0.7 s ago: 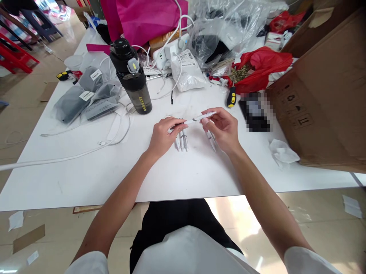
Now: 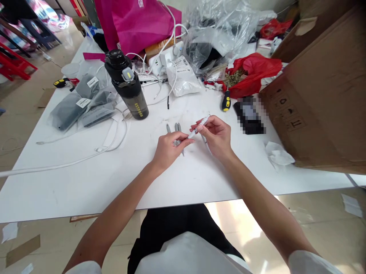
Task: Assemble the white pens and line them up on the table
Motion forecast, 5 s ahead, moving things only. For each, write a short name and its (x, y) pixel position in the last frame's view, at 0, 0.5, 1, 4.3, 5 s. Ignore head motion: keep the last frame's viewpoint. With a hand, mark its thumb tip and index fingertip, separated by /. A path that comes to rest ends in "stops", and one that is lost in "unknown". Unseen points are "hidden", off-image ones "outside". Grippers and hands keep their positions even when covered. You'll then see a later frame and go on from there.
white pen with grey grip: (196, 130) (217, 111) (236, 101) (217, 126) (213, 125)
left hand: (197, 140)/(189, 142) (181, 128)/(178, 134) (180, 130)/(178, 138) (173, 56)/(162, 37) (169, 134)/(165, 130)
right hand: (196, 126)/(200, 127) (236, 91)/(221, 109) (263, 77)/(245, 105) (213, 132)/(209, 128) (218, 129)/(216, 129)

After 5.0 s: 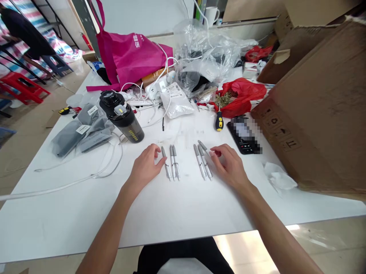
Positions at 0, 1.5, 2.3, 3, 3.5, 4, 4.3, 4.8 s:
white pen with grey grip: (166, 163) (165, 149) (171, 155) (173, 152) stops
left hand: (163, 158)/(159, 155) (164, 152)/(163, 147) (164, 152)/(165, 150) (166, 151)/(162, 145) (170, 156)/(163, 142) (168, 152)/(164, 156) stops
right hand: (211, 153)/(210, 152) (178, 156)/(174, 155) (178, 160)/(174, 159) (180, 157)/(177, 155) (180, 159)/(177, 156) (180, 157)/(180, 156) stops

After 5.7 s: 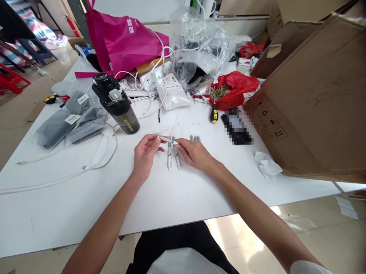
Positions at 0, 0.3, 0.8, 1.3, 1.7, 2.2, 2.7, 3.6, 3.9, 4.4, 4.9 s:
white pen with grey grip: (171, 142) (169, 142) (165, 141) (161, 139) (164, 142) (162, 139) (170, 145) stops
left hand: (161, 138)/(163, 136) (161, 138)/(160, 141) (158, 135)/(157, 141) (151, 132)/(151, 137) (157, 134)/(156, 140) (148, 131)/(148, 137) (168, 140)/(165, 143) (168, 149)/(172, 145) stops

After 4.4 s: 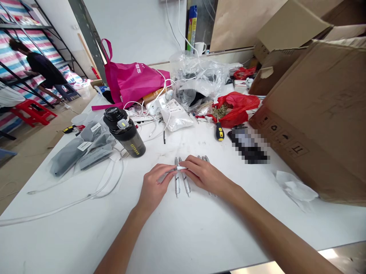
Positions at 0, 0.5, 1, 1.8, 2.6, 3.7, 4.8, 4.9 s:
white pen with grey grip: (178, 168) (178, 168) (179, 171) (178, 172) (177, 165) (180, 162) (185, 160) (186, 159)
left hand: (175, 172)/(178, 169) (176, 172)/(178, 169) (177, 173)/(179, 170) (178, 174)/(179, 172) (173, 170)/(170, 163) (170, 166)/(168, 161) (175, 171)/(173, 166) (175, 170)/(173, 166)
right hand: (183, 171)/(179, 169) (184, 171)/(181, 171) (183, 173)/(179, 169) (184, 172)/(182, 174) (185, 167)/(182, 167) (188, 167)/(186, 164) (193, 152)/(194, 158) (195, 151)/(193, 155)

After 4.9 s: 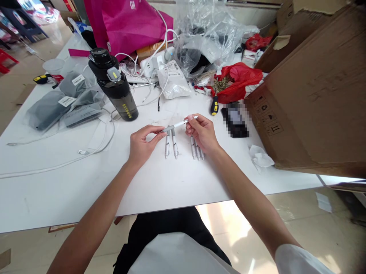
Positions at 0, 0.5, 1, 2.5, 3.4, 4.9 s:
white pen with grey grip: (178, 125) (187, 121) (215, 125) (213, 144) (205, 134) (205, 134)
white pen with grey grip: (168, 143) (168, 143) (168, 143) (167, 136) (161, 135) (156, 132)
left hand: (167, 133)/(165, 129) (171, 136)/(167, 129) (160, 126)/(161, 129) (172, 146)/(175, 135) (163, 139)/(163, 132) (156, 138)/(156, 130)
right hand: (188, 115)/(186, 121) (204, 106)/(198, 115) (228, 100)/(222, 121) (204, 150)/(202, 136) (188, 160)/(191, 131) (198, 141)/(198, 136)

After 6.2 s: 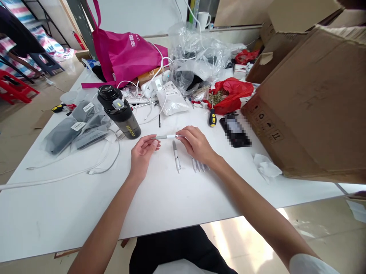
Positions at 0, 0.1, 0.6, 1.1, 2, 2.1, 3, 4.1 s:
white pen with grey grip: (168, 137) (166, 138) (165, 144) (165, 143) (166, 143) (165, 143) stops
left hand: (158, 142)/(155, 137) (156, 141)/(155, 138) (154, 143)/(151, 150) (154, 139)/(149, 157) (164, 146)/(157, 141) (159, 141)/(156, 149) (167, 150)/(164, 142) (161, 147)/(164, 145)
right hand: (179, 138)/(175, 137) (177, 140)/(174, 140) (174, 145)/(170, 145) (175, 144)/(171, 144) (175, 145)/(170, 142) (177, 145)/(167, 142) (176, 147)/(168, 146) (175, 144)/(172, 142)

